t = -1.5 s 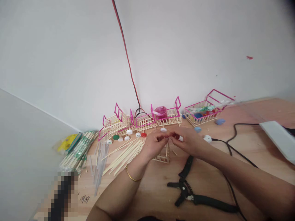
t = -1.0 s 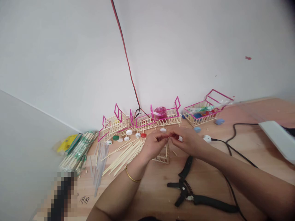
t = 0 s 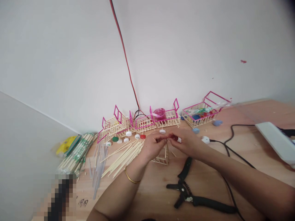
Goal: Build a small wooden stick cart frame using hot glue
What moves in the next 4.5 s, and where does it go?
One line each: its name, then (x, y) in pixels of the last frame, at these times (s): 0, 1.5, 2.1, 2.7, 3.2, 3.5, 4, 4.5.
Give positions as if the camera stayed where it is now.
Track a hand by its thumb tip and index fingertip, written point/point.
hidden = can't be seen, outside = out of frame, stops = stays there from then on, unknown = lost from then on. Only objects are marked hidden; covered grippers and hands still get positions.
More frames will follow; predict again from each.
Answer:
left hand: (167, 140)/(169, 138) (161, 131)/(161, 141) (162, 139)/(165, 140) (165, 139)/(168, 138) (166, 139)/(169, 139) (166, 139)/(169, 138) (166, 139)/(169, 138) (163, 138)/(166, 137)

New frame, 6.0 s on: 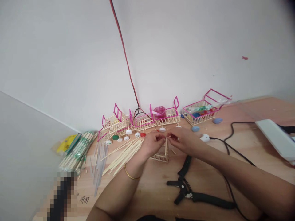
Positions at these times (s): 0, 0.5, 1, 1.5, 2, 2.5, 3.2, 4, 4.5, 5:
wooden stick cart frame: (161, 151) (161, 151) (161, 152) (164, 152) (168, 145) (171, 148) (173, 155) (174, 154) (166, 151) (160, 152)
left hand: (165, 139)/(166, 140) (164, 139)/(166, 140) (163, 137)/(164, 138) (169, 147)/(161, 153) (167, 139)/(162, 144) (158, 137)/(159, 132) (161, 140)/(162, 139) (161, 139)/(163, 138) (159, 139)/(161, 131) (158, 141)/(163, 131)
right hand: (170, 138)/(167, 139) (169, 138)/(167, 139) (172, 138)/(166, 134) (171, 141)/(168, 137) (173, 139)/(171, 141) (175, 139)/(176, 143) (175, 143)/(178, 148) (175, 143)/(177, 147) (173, 142)/(172, 145) (170, 146)/(169, 147)

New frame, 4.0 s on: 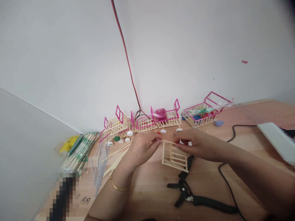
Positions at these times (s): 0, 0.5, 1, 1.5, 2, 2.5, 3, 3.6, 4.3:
wooden stick cart frame: (174, 156) (166, 153) (161, 154) (161, 154) (165, 157) stops
white hot glue gun: (187, 143) (187, 143) (187, 143) (187, 143) (187, 143) (188, 144) (204, 139) (200, 144) (197, 145)
left hand: (161, 140)/(163, 140) (160, 141)/(162, 133) (159, 142)/(163, 133) (156, 143)/(163, 135) (163, 139)/(166, 139) (176, 146)/(176, 143) (172, 144)/(173, 143) (170, 143)/(171, 143) (168, 143)/(169, 143)
right hand: (176, 145)/(178, 149) (174, 144)/(172, 147) (171, 147)/(170, 149) (175, 142)/(171, 143) (195, 142)/(191, 140) (199, 146)/(189, 142) (200, 147)/(202, 145) (194, 153)/(200, 153) (191, 152)/(199, 152)

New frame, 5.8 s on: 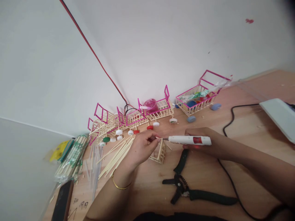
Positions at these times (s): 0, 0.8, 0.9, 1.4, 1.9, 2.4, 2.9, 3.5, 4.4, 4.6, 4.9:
white hot glue gun: (189, 141) (191, 140) (206, 133) stops
left hand: (159, 139)/(160, 140) (163, 140)/(162, 140) (164, 139)/(163, 140) (163, 140)/(162, 139) (163, 148)/(160, 150) stops
right hand: (184, 147)/(193, 146) (199, 144)/(188, 129) (192, 137)/(187, 133) (162, 138)/(163, 140) (166, 133)/(167, 136) (165, 134)/(166, 136) stops

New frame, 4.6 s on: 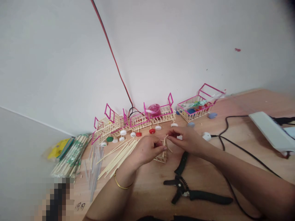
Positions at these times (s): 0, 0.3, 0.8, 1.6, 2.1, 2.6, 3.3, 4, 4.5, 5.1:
left hand: (167, 148)/(163, 151) (167, 148)/(162, 152) (167, 148)/(162, 152) (167, 148)/(162, 152) (167, 148)/(162, 153) (166, 148)/(161, 153) (167, 148)/(161, 153) (167, 148)/(161, 153) (166, 148)/(160, 153) (164, 141)/(171, 133)

